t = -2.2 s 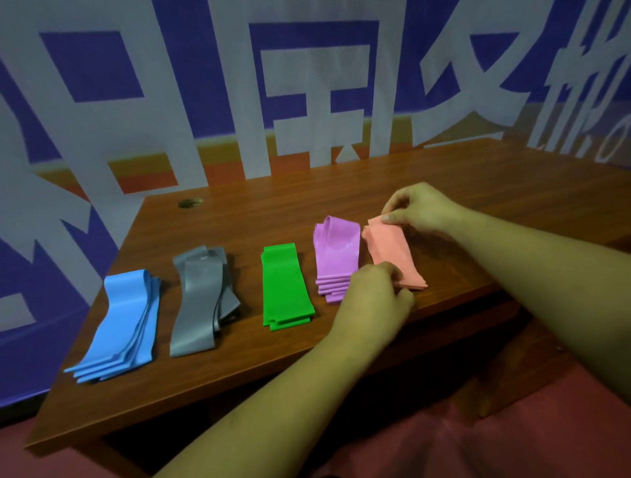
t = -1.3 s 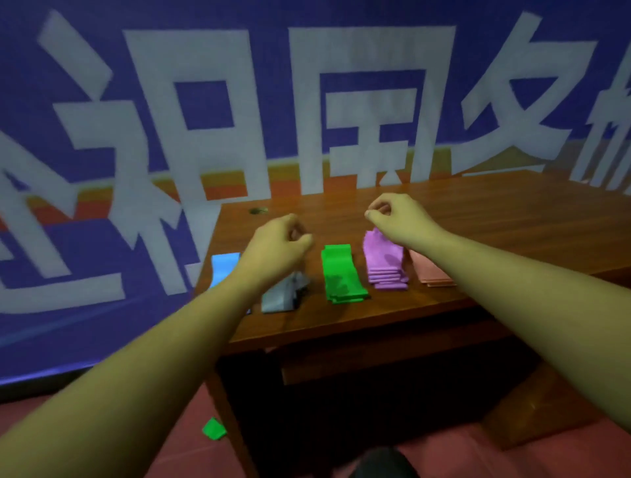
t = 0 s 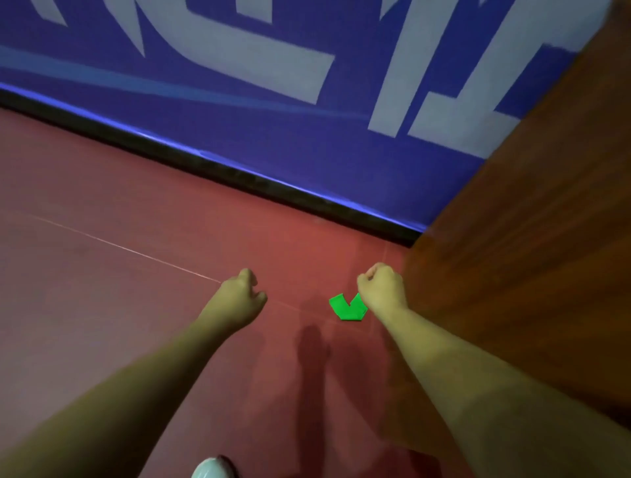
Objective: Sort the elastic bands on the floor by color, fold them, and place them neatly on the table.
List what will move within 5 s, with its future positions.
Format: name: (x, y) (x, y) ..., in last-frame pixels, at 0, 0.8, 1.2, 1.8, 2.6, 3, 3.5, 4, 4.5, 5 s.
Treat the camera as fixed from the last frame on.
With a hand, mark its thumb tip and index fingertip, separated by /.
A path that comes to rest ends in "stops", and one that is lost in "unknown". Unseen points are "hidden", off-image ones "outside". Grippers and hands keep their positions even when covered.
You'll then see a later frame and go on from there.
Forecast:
green elastic band: (349, 310) (351, 307) (346, 301) (290, 259) hidden hidden hidden hidden hidden hidden
left hand: (261, 291)/(253, 284) (338, 303)/(330, 293) (328, 295)/(328, 294) (304, 219)/(301, 216) unknown
right hand: (363, 276)/(364, 280) (349, 310)/(357, 316) (350, 312)/(351, 309) (323, 225)/(320, 229) unknown

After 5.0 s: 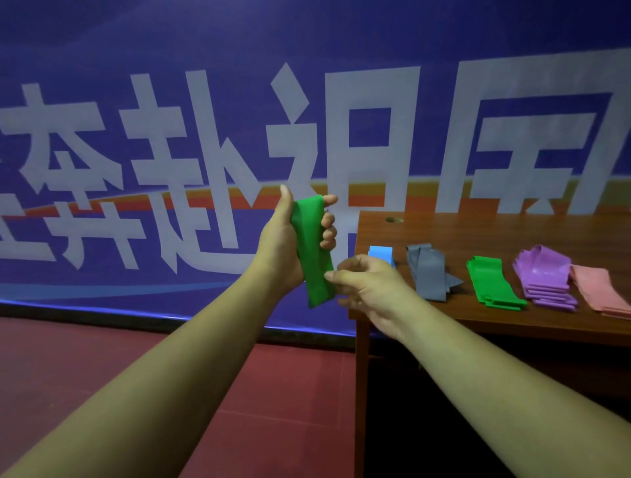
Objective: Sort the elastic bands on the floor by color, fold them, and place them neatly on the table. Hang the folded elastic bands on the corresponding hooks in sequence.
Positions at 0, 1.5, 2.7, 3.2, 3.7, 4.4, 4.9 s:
green elastic band: (313, 250) (408, 191) (500, 284) (493, 296) (497, 270) (492, 266) (492, 266)
left hand: (289, 185)/(339, 204) (412, 198)/(419, 193) (505, 280)/(502, 280) (489, 280)/(482, 290) (466, 232)/(470, 241) (367, 241)/(366, 250) (365, 243)/(367, 245)
right hand: (324, 273)/(336, 269) (414, 168)/(416, 164) (500, 249)/(502, 234) (491, 257)/(485, 255) (501, 235)/(493, 233) (386, 249)/(390, 256) (390, 249)/(392, 247)

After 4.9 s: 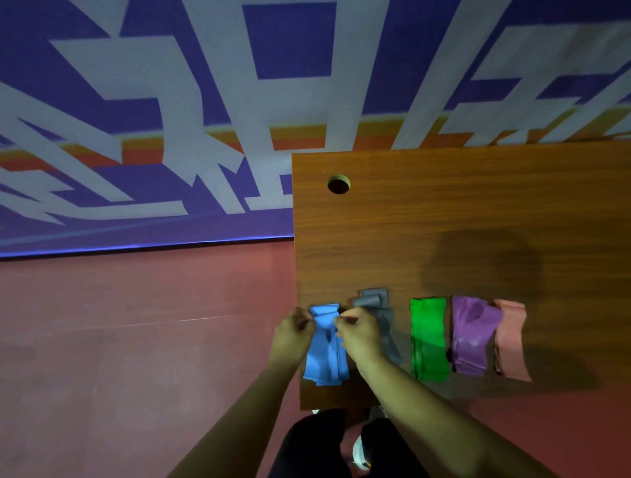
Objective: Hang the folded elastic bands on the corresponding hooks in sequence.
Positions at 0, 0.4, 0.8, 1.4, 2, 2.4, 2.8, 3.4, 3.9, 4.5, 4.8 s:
blue elastic band: (323, 343) (325, 352) (342, 345) (554, 277) hidden hidden hidden hidden hidden hidden hidden
left hand: (309, 323)/(311, 324) (314, 332)/(318, 351) (337, 345)/(346, 350) (569, 230)/(553, 194) unknown
right hand: (336, 319)/(338, 320) (335, 330)/(334, 331) (347, 330)/(350, 331) (601, 239)/(581, 240) unknown

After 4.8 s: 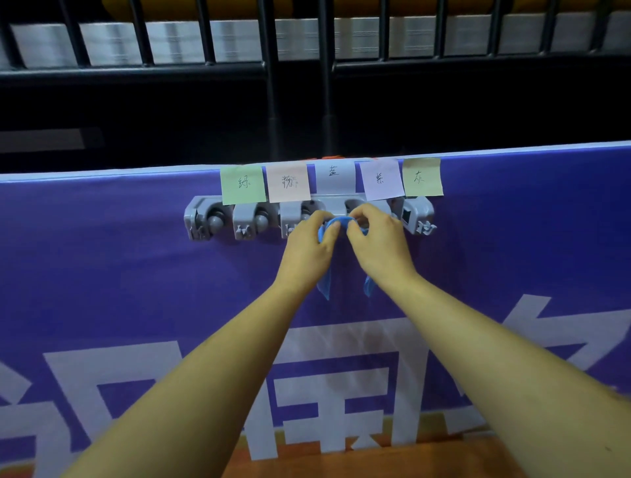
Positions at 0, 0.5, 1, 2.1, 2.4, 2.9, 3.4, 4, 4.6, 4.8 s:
blue elastic band: (341, 229) (337, 262) (341, 269) stops
blue elastic band: outside outside outside outside outside outside outside outside outside (309, 423)
left hand: (336, 222)/(340, 224) (331, 247)/(337, 223) (334, 264)/(332, 235) outside outside outside outside outside (235, 450)/(235, 443) (299, 406)/(297, 389)
right hand: (353, 220)/(348, 223) (349, 241)/(342, 227) (354, 264)/(350, 256) outside outside outside outside outside (260, 448)/(252, 451) (318, 389)/(311, 380)

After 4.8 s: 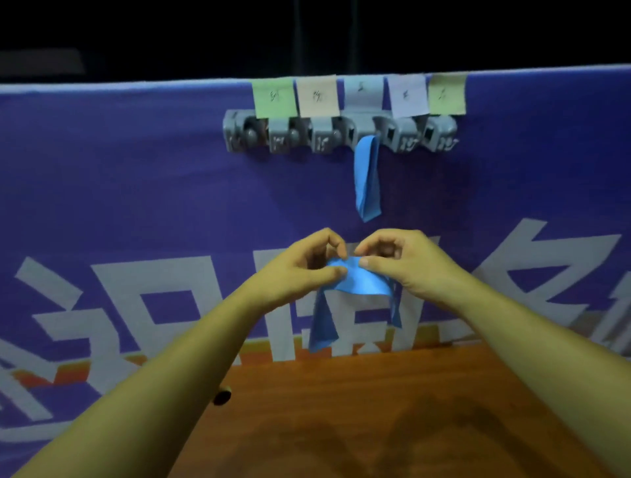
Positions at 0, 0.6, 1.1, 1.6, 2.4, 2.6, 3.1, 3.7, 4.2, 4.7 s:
blue elastic band: (356, 280) (412, 181) (387, 126) (371, 140) (368, 173) (374, 173) (371, 175) (362, 183) stops
left hand: (346, 270)/(344, 260) (416, 179)/(408, 170) (389, 122)/(387, 117) (364, 136)/(367, 130) (372, 142)/(372, 127) (371, 144)/(375, 130) (369, 141)/(373, 127) (335, 210)/(337, 204) (213, 410)/(215, 406) outside
right hand: (360, 261)/(354, 255) (417, 199)/(417, 177) (403, 119)/(400, 120) (386, 133)/(380, 133) (385, 152)/(376, 146) (386, 154)/(376, 134) (381, 144)/(375, 134) (381, 218)/(384, 207) (300, 383)/(305, 374) outside

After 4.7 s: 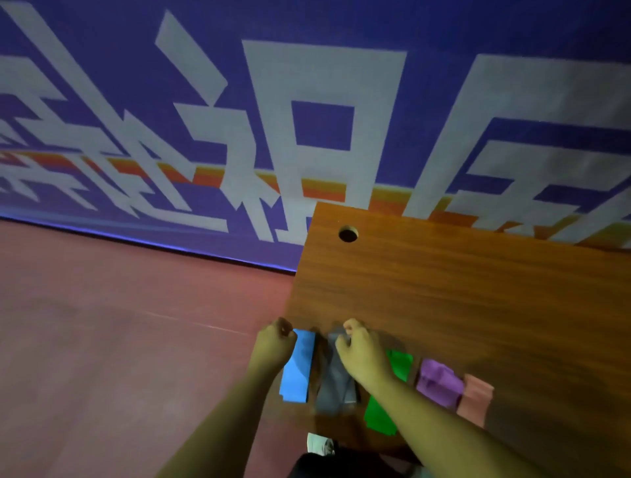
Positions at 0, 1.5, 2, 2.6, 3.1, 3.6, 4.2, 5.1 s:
blue elastic band: (298, 366) (307, 329) (404, 315) (622, 274) outside hidden outside outside
left hand: (289, 334)/(290, 331) (291, 332)/(290, 338) (411, 293)/(414, 289) (626, 252)/(625, 247) outside unknown
right hand: (341, 337)/(342, 330) (316, 331)/(315, 329) (426, 299)/(417, 300) outside outside unknown

